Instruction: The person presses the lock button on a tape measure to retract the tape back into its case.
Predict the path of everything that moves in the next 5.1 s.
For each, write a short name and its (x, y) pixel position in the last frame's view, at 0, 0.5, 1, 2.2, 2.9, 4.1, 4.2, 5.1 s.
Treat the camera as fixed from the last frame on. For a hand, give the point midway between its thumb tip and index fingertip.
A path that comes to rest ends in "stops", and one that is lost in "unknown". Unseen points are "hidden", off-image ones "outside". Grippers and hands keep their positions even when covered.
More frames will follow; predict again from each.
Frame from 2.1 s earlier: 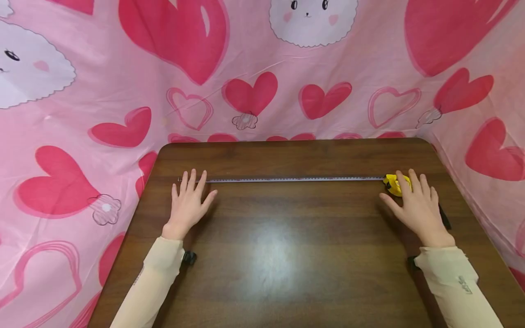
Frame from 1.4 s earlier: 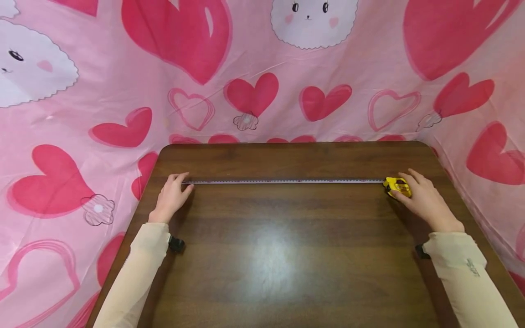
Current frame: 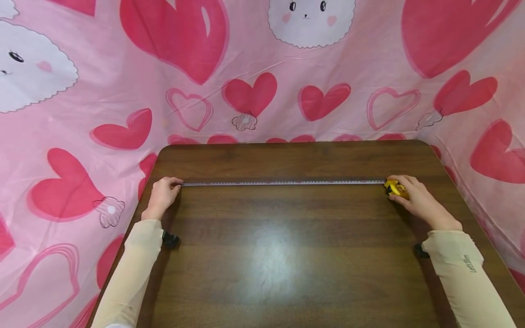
yellow tape measure: (396, 189) (398, 189) (402, 189) (407, 195) (405, 196) (398, 196) (397, 196) (392, 194)
left hand: (177, 185) (177, 187) (176, 185) (173, 189) (176, 188) (186, 189) (187, 189) (192, 188)
right hand: (393, 188) (394, 193) (399, 198) (405, 194) (403, 197) (396, 196) (395, 196) (390, 193)

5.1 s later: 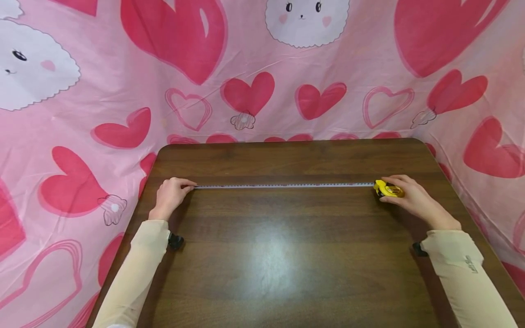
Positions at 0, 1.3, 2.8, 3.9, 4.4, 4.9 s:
yellow tape measure: (387, 190) (380, 189) (372, 188) (367, 187) (365, 187) (362, 186)
left hand: (191, 186) (197, 186) (207, 183) (213, 182) (216, 182) (219, 182)
right hand: (385, 190) (378, 190) (369, 189) (365, 188) (363, 188) (361, 187)

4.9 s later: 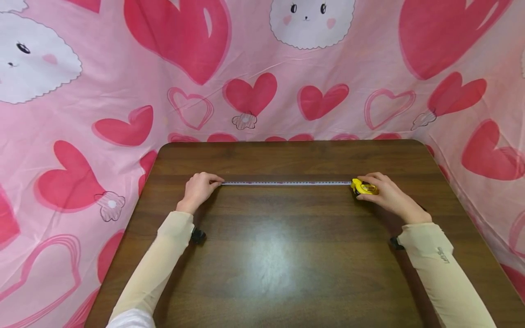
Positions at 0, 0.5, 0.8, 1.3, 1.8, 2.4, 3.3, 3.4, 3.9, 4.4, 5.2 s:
yellow tape measure: (363, 188) (361, 188) (360, 188) (358, 188) (358, 190) (354, 189) (350, 188) (349, 188) (346, 189) (341, 190) (337, 190)
left hand: (220, 182) (223, 181) (226, 181) (230, 182) (232, 185) (236, 184) (243, 183) (244, 183) (246, 184) (248, 184) (251, 185)
right hand: (361, 189) (358, 189) (356, 189) (355, 189) (355, 190) (350, 190) (346, 189) (346, 189) (342, 190) (337, 191) (332, 192)

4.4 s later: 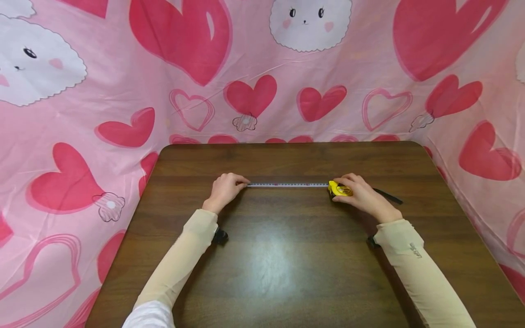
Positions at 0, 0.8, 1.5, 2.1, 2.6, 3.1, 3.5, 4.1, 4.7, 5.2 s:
yellow tape measure: (340, 190) (335, 190) (331, 190) (329, 191) (326, 191) (323, 191) (321, 193) (316, 192) (311, 192) (308, 193)
left hand: (248, 184) (250, 184) (255, 185) (259, 186) (262, 185) (265, 186) (268, 187) (271, 187) (275, 187) (279, 187)
right hand: (335, 191) (331, 191) (326, 192) (324, 192) (322, 192) (319, 193) (316, 194) (311, 194) (306, 195) (303, 194)

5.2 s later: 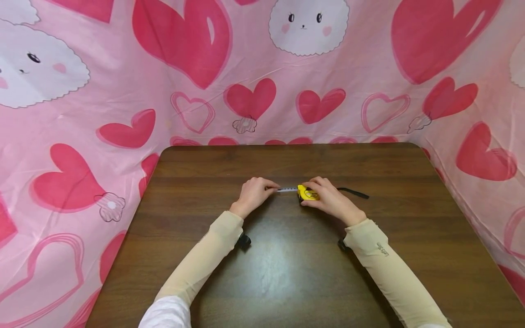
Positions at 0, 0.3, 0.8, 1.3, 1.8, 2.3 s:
yellow tape measure: (308, 194) (306, 194) (302, 196) (299, 196) (299, 198) (299, 201)
left hand: (279, 189) (281, 189) (284, 189) (287, 190) (290, 191) (291, 195)
right hand: (302, 196) (300, 196) (296, 198) (295, 199) (293, 201) (294, 204)

